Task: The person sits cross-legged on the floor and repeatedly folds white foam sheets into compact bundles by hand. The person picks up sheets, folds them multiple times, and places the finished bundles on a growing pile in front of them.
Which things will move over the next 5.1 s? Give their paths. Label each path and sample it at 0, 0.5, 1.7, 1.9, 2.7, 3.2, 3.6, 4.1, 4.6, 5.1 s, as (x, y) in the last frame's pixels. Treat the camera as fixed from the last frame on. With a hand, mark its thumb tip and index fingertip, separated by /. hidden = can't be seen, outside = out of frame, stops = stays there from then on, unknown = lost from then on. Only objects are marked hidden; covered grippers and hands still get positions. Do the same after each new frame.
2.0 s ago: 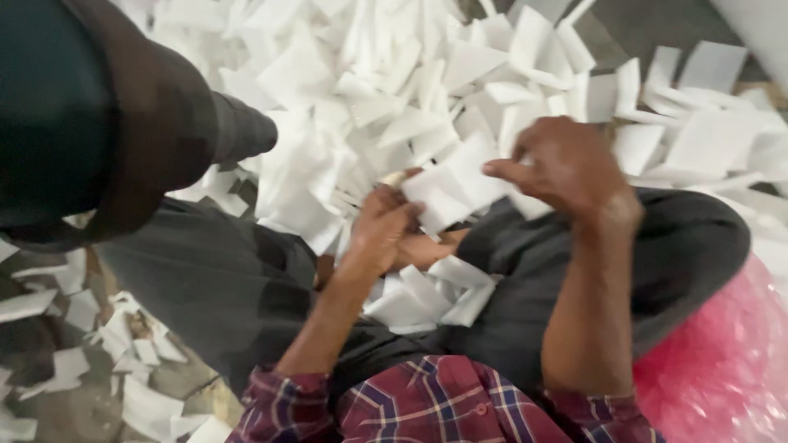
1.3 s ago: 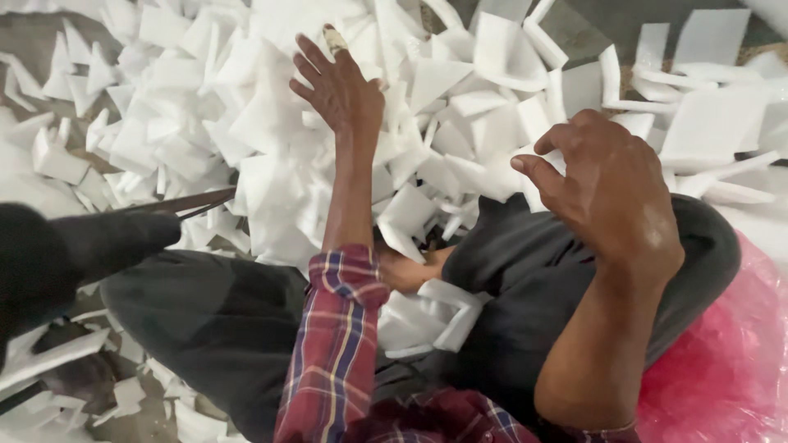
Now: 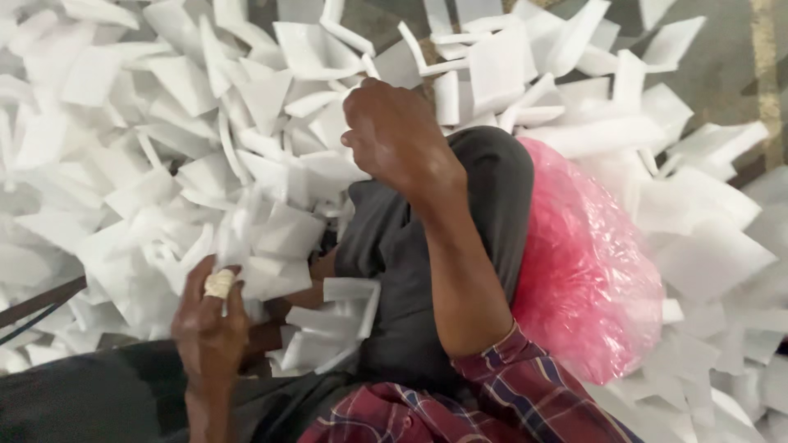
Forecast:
folded white foam sheet: (396, 62) (353, 76) (374, 207) (375, 207) (357, 224) (304, 172) (254, 114) (342, 217) (351, 236) (352, 243)
flat white foam square: (234, 240) (270, 236) (281, 279) (270, 287) (264, 285) (192, 271) (213, 281) (237, 293) (258, 303) (252, 302)
left hand: (240, 286)/(227, 269) (278, 252)/(238, 226) (298, 296)/(266, 263) (282, 289)/(257, 283) (245, 293)/(239, 238) (102, 339)/(146, 216) (33, 271)/(89, 148) (242, 300)/(261, 235) (205, 352)/(245, 250) (198, 332)/(228, 257)
right hand: (348, 140)/(361, 131) (345, 83)/(330, 46) (318, 274)/(311, 197) (319, 275)/(314, 197) (309, 281)/(295, 210) (240, 263)/(214, 170) (156, 219)/(82, 129) (294, 281)/(273, 216) (306, 292)/(292, 215) (319, 307)/(294, 224)

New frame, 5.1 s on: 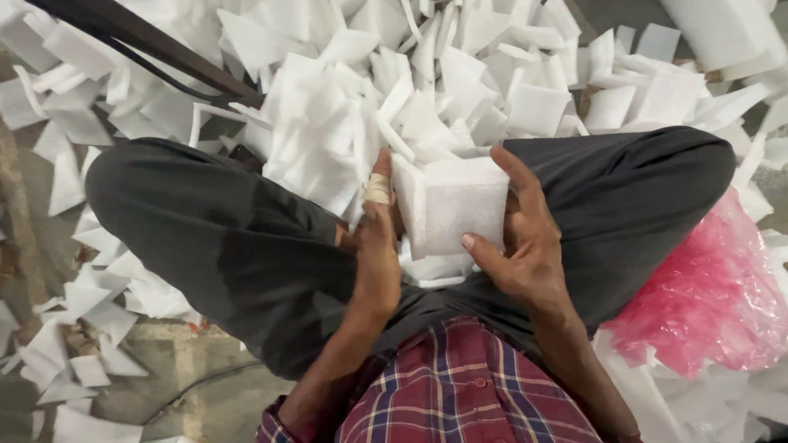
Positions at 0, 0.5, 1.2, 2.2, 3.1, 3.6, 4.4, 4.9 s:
folded white foam sheet: (461, 209) (462, 211) (478, 215) (475, 209) (454, 170) (451, 207) (452, 215) (447, 100)
flat white foam square: (406, 203) (414, 199) (435, 205) (438, 204) hidden hidden hidden hidden
left hand: (367, 199)/(386, 154) (419, 224)/(403, 161) (439, 238)/(426, 176) (411, 218)/(418, 164) (453, 208)/(413, 133) (449, 244)/(414, 173) (431, 229)/(412, 200) (427, 129)/(404, 103)
right hand: (468, 238)/(500, 152) (486, 256)/(491, 171) (475, 229)/(498, 172) (478, 201)/(483, 162) (453, 167)/(459, 127) (475, 194)/(456, 168) (462, 211)/(465, 184) (473, 130)/(467, 104)

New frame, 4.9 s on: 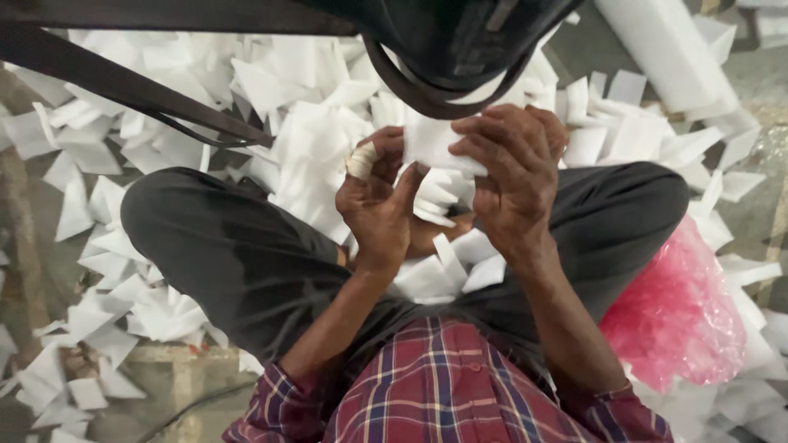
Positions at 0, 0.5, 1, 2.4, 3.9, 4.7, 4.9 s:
folded white foam sheet: (441, 143) (436, 178) (424, 212) (440, 179) hidden hidden hidden
flat white foam square: hidden hidden hidden hidden (383, 186) (427, 193) (426, 185)
folded white foam sheet: hidden hidden hidden hidden (416, 189) (475, 201) (452, 207)
left hand: (422, 165)/(402, 143) (423, 233)/(401, 219) (396, 251)/(377, 225) (392, 187)/(383, 149) (373, 202)/(371, 191) (413, 211)/(403, 205) (421, 213)/(421, 210)
right hand: (463, 169)/(459, 147) (455, 217)/(455, 208) (453, 252)/(449, 242) (466, 158)/(465, 130) (416, 183)/(425, 149) (482, 199)/(478, 193) (455, 206)/(457, 199)

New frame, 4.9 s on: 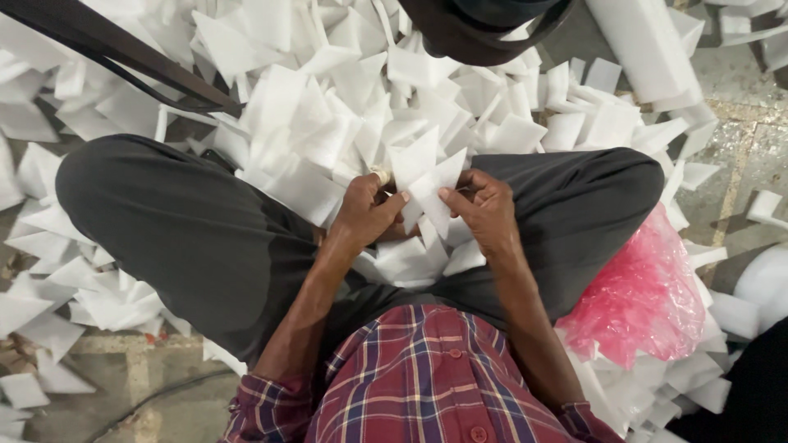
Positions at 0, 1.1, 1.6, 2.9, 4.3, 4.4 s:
flat white foam square: (412, 166) (404, 197) (396, 184) (409, 219) (418, 219) (417, 218)
folded white foam sheet: hidden (455, 55) (511, 140) (460, 205) (456, 218) (455, 222)
left hand: (407, 196)/(406, 193) (388, 202)/(388, 186) (384, 186)/(381, 175) (425, 234)/(408, 210) (424, 237)/(413, 201) (425, 237)/(411, 198)
right hand: (442, 190)/(445, 182) (460, 93)/(452, 91) (505, 158)/(517, 141) (432, 248)/(431, 220) (440, 258)/(467, 191) (440, 259)/(467, 188)

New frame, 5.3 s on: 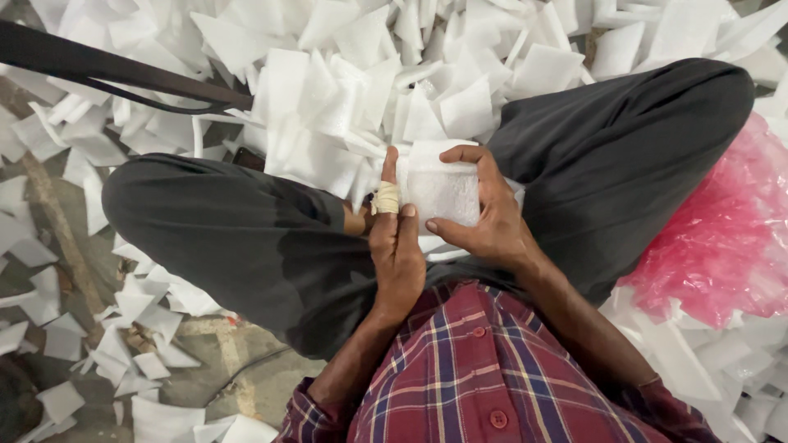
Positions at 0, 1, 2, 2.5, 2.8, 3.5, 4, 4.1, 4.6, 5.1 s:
flat white foam square: (404, 191) (384, 51) (411, 172) (419, 197) (416, 193) (415, 168) (403, 92) (389, 85) (403, 105) (435, 141)
folded white foam sheet: (443, 191) (441, 17) (440, 173) (461, 191) (459, 186) (455, 171) (454, 89) (451, 64) (455, 100) (478, 150)
left hand: (409, 211)/(393, 158) (259, 55)/(379, 4) (390, 185)/(397, 145) (355, 241)/(401, 153) (356, 236)/(397, 150) (418, 216)/(403, 195) (403, 133)/(388, 113) (396, 97)/(382, 78) (411, 139)/(397, 126) (448, 194)/(435, 180)
right hand: (433, 224)/(446, 156) (416, 66)/outside (421, 204)/(434, 140) (489, 208)/(464, 136) (484, 201)/(464, 130) (456, 196)/(459, 125) (457, 112)/(458, 38) (452, 71)/outside (452, 122)/(465, 50) (471, 177)/(480, 110)

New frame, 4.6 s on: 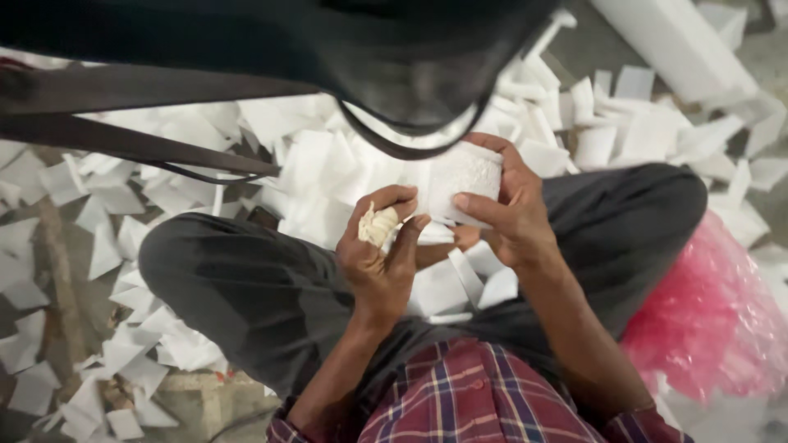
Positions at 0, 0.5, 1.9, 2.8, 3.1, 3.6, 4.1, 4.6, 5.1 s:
flat white foam square: (419, 185) (444, 216) (456, 249) (426, 231) (434, 238) (417, 234) (423, 225) (427, 198) (409, 182)
folded white foam sheet: (462, 182) (479, 225) (493, 250) (477, 243) (477, 240) (456, 239) (460, 228) (466, 191) (446, 176)
left hand: (423, 213)/(412, 202) (453, 263)/(443, 250) (451, 286)/(457, 273) (433, 258)/(414, 207) (442, 261)/(420, 214) (424, 250)/(410, 212) (423, 243)/(409, 197) (380, 237)/(391, 166) (444, 223)/(397, 165)
right hand: (457, 199)/(469, 139) (471, 247)/(479, 187) (496, 256)/(490, 206) (472, 287)/(471, 247) (474, 252)/(502, 190) (459, 245)/(472, 201) (455, 232)/(466, 189) (463, 196)/(467, 145) (437, 178)/(454, 134)

